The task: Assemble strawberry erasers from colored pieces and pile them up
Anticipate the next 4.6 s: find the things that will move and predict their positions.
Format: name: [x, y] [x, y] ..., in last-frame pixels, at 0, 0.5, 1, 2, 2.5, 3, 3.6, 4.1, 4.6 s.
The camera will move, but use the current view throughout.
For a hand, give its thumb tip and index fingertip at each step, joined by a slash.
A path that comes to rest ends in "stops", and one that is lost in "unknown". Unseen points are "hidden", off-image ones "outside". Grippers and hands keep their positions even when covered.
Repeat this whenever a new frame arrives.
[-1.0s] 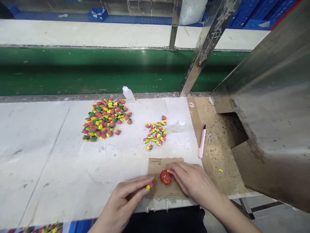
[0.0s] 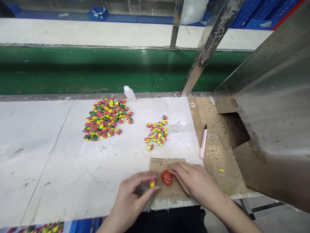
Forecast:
pink and yellow strawberry eraser: [152, 183] [152, 182] [150, 194] [162, 211] [164, 211] [165, 213] [165, 212] [164, 215] [164, 216]
small yellow eraser piece: [170, 172] [173, 177] [181, 190] [166, 207] [169, 208] [169, 208] [168, 209] [169, 209] [167, 220]
left hand: [156, 184]/[157, 180] [157, 184]/[157, 178] [157, 199]/[159, 187] [173, 221]/[171, 207] [171, 225]/[165, 208] [174, 230]/[167, 209] [173, 229]/[166, 208] outside/[165, 210] outside/[168, 210]
right hand: [177, 173]/[172, 173] [178, 176]/[172, 176] [184, 187]/[184, 196] [171, 207]/[170, 212] [172, 206]/[171, 213] [173, 209]/[170, 214] [172, 208]/[169, 213] [174, 207]/[170, 213] [173, 215]/[169, 221]

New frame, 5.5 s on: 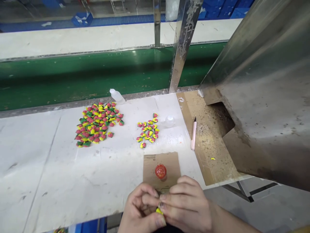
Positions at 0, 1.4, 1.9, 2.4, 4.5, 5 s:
pink and yellow strawberry eraser: [159, 210] [167, 224] [165, 227] [165, 222] [135, 131] [135, 131]
pink and yellow strawberry eraser: [110, 135] [110, 135] [110, 135] [110, 135] hidden [104, 141]
left hand: [163, 224]/[156, 200] outside/[169, 217] unknown
right hand: [165, 216]/[160, 211] [171, 222]/outside [161, 218]/[163, 216] [173, 222]/outside unknown

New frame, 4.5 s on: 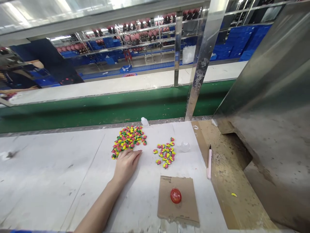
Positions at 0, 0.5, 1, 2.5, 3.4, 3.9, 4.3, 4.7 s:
pink and yellow strawberry eraser: hidden [132, 156] [138, 166] [151, 193] [158, 198] [161, 202] [157, 199] [165, 191]
small yellow eraser piece: hidden hidden [185, 217] [184, 194] [180, 195] [181, 196] [188, 200] [176, 219]
left hand: [138, 153]/[141, 152] [136, 156]/[133, 155] [138, 166]/[139, 165] [149, 200]/[158, 195] [171, 215]/[171, 211] [169, 220]/[173, 212] [166, 229]/[163, 216] outside/[169, 211]

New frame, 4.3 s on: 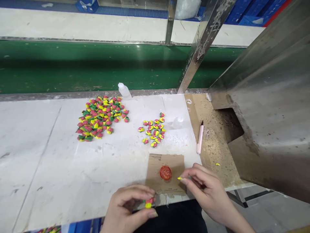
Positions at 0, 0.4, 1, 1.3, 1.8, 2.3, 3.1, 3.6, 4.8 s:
pink and yellow strawberry eraser: [149, 203] [161, 206] [163, 207] [164, 207] [165, 206] [165, 205] [169, 209] [173, 218] [176, 231]
small yellow eraser piece: [180, 178] [172, 208] [167, 202] [167, 204] [168, 201] [169, 200] hidden hidden hidden
left hand: [157, 210]/[154, 200] [170, 222]/[162, 201] [174, 214]/[169, 205] [175, 219]/[170, 204] [175, 217]/[171, 201] [175, 213]/[173, 197] [179, 225]/[177, 203] outside/[166, 203] outside/[186, 220]
right hand: [182, 176]/[180, 182] [176, 204]/[173, 210] [177, 200]/[172, 206] [177, 203]/[172, 208] [177, 198]/[172, 204] [178, 199]/[173, 204] [181, 205]/[173, 210] [179, 226]/[176, 221] outside

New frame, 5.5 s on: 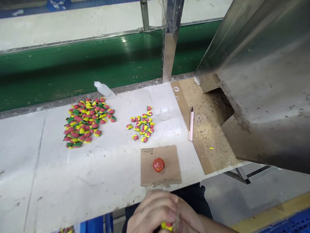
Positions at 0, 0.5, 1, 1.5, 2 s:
pink and yellow strawberry eraser: [167, 225] [166, 219] [164, 210] [164, 216] [163, 215]
right hand: [171, 230]/[166, 219] [173, 223]/[168, 222] [171, 208]/[169, 221] [171, 210]/outside outside/[164, 203]

